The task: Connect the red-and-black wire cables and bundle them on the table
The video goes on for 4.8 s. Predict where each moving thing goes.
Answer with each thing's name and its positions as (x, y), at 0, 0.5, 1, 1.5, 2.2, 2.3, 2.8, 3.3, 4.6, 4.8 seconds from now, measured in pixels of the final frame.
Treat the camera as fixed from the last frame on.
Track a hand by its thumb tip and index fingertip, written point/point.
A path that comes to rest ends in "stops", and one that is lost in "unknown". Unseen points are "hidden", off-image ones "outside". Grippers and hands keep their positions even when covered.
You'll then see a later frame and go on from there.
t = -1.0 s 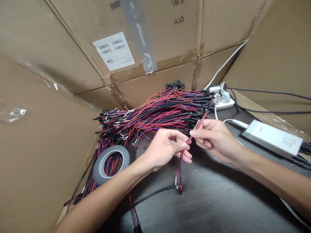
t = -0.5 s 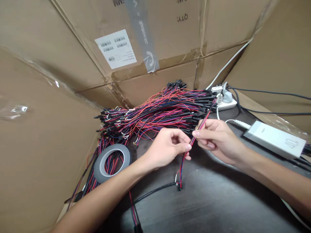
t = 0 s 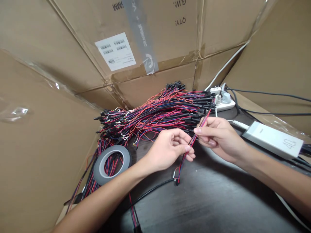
left hand: (195, 148)/(191, 144) (198, 153)/(195, 145) (198, 153)/(196, 134) (200, 154)/(197, 153) (197, 148)/(199, 148) (197, 148)/(199, 150) (199, 152)/(197, 154) (198, 158)/(195, 151) (191, 165)/(194, 153) (193, 159)/(196, 147)
right hand: (192, 131)/(205, 134) (194, 128)/(207, 131) (196, 126)/(211, 130) (196, 124)/(212, 129) (198, 123)/(215, 130) (198, 123)/(214, 130) (197, 125)/(212, 130) (200, 124)/(214, 127) stops

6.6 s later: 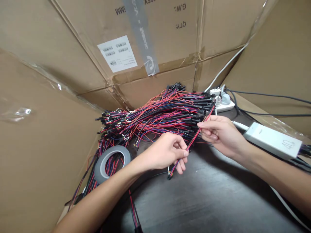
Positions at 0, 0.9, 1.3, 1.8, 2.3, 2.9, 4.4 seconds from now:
left hand: (191, 153)/(186, 155) (195, 149)/(192, 138) (196, 142)/(193, 147) (202, 144)/(194, 148) (200, 150)/(193, 151) (203, 155)/(194, 152) (197, 157)/(197, 141)
right hand: (196, 125)/(210, 130) (198, 123)/(212, 128) (190, 135)/(202, 139) (189, 137)/(200, 141) (189, 141)/(198, 142) (190, 140)/(201, 142) (193, 131)/(205, 134)

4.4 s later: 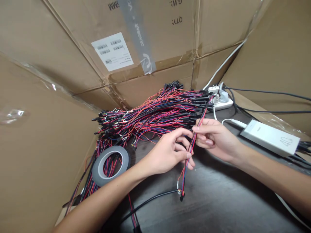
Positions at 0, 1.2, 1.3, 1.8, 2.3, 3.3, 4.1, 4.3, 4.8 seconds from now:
red-and-black wire harness with connectors: (192, 142) (194, 142) (193, 142) (194, 142) (196, 138) (190, 138) (188, 139) (186, 139) (192, 138)
left hand: (195, 156)/(195, 141) (196, 159)/(192, 153) (195, 161)/(191, 153) (194, 169)/(191, 162) (199, 158)/(190, 151) (197, 147)/(188, 145) (194, 146)/(186, 144) (192, 148)/(186, 145) (192, 155)/(187, 151)
right hand: (191, 130)/(203, 133) (193, 130)/(205, 132) (193, 129)/(205, 131) (193, 127)/(207, 131) (197, 121)/(212, 125) (189, 132)/(200, 132) (187, 135)/(194, 133) (190, 125)/(194, 128) (199, 117)/(200, 123)

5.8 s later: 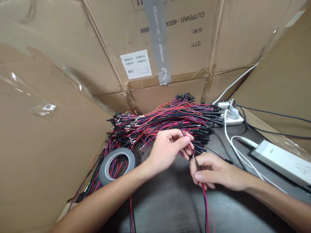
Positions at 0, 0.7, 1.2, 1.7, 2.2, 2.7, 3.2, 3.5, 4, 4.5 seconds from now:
red-and-black wire harness with connectors: (200, 175) (197, 176) (195, 181) (194, 180) (195, 176) (194, 172) (197, 178) (200, 178) stops
left hand: (195, 138)/(194, 143) (191, 138)/(189, 139) (183, 131)/(182, 133) (193, 140)/(189, 141) (203, 152)/(190, 151) (193, 151)/(191, 155) (199, 163)/(196, 166) (204, 163)/(199, 167) (214, 161)/(204, 168) (213, 161)/(205, 166)
right hand: (192, 178)/(198, 183) (189, 172)/(196, 170) (189, 172)/(192, 172) (188, 172)/(195, 171) (186, 161)/(194, 163) (187, 164)/(195, 164) (193, 149)/(199, 149) (194, 152)/(202, 154) (199, 148)/(205, 152) (200, 147)/(205, 150)

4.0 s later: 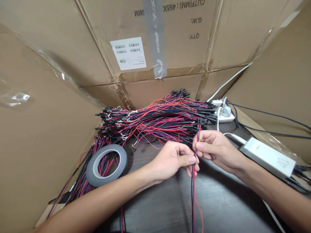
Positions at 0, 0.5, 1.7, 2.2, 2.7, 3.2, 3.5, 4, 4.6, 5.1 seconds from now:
left hand: (207, 159)/(197, 165) (206, 159)/(198, 163) (204, 153)/(194, 156) (202, 154)/(193, 156) (196, 158)/(194, 155) (199, 156)/(194, 157) (195, 151)/(191, 153) (190, 151)/(192, 159) (191, 153)/(189, 156) (195, 153)/(192, 158)
right hand: (193, 146)/(198, 149) (194, 144)/(198, 147) (191, 142)/(188, 141) (190, 143)/(191, 140) (191, 143)/(192, 140) (191, 142)/(192, 142) (190, 144)/(192, 144) (189, 150)/(193, 148) (189, 149)/(192, 147) (188, 147)/(193, 150)

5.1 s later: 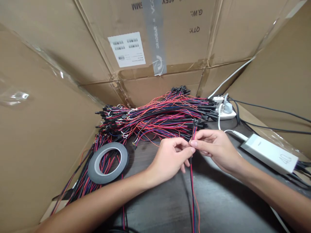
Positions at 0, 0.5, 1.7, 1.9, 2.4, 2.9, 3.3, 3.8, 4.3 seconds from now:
red-and-black wire harness with connectors: (191, 175) (189, 175) (198, 178) (198, 178) (197, 177) (197, 177) (198, 177) (191, 169) (194, 168)
left hand: (196, 150)/(193, 155) (203, 151)/(191, 156) (204, 168)/(199, 169) (207, 168)/(199, 170) (207, 169)/(198, 171) (205, 169)/(199, 169) (211, 171)/(200, 167) (202, 151)/(191, 153) (209, 159)/(194, 156)
right hand: (189, 144)/(194, 147) (189, 141)/(195, 147) (199, 130)/(210, 138) (199, 130)/(210, 138) (197, 134)/(209, 139) (197, 131)/(208, 137) (198, 128)/(209, 136) (193, 136)/(197, 140) (191, 143)/(201, 145)

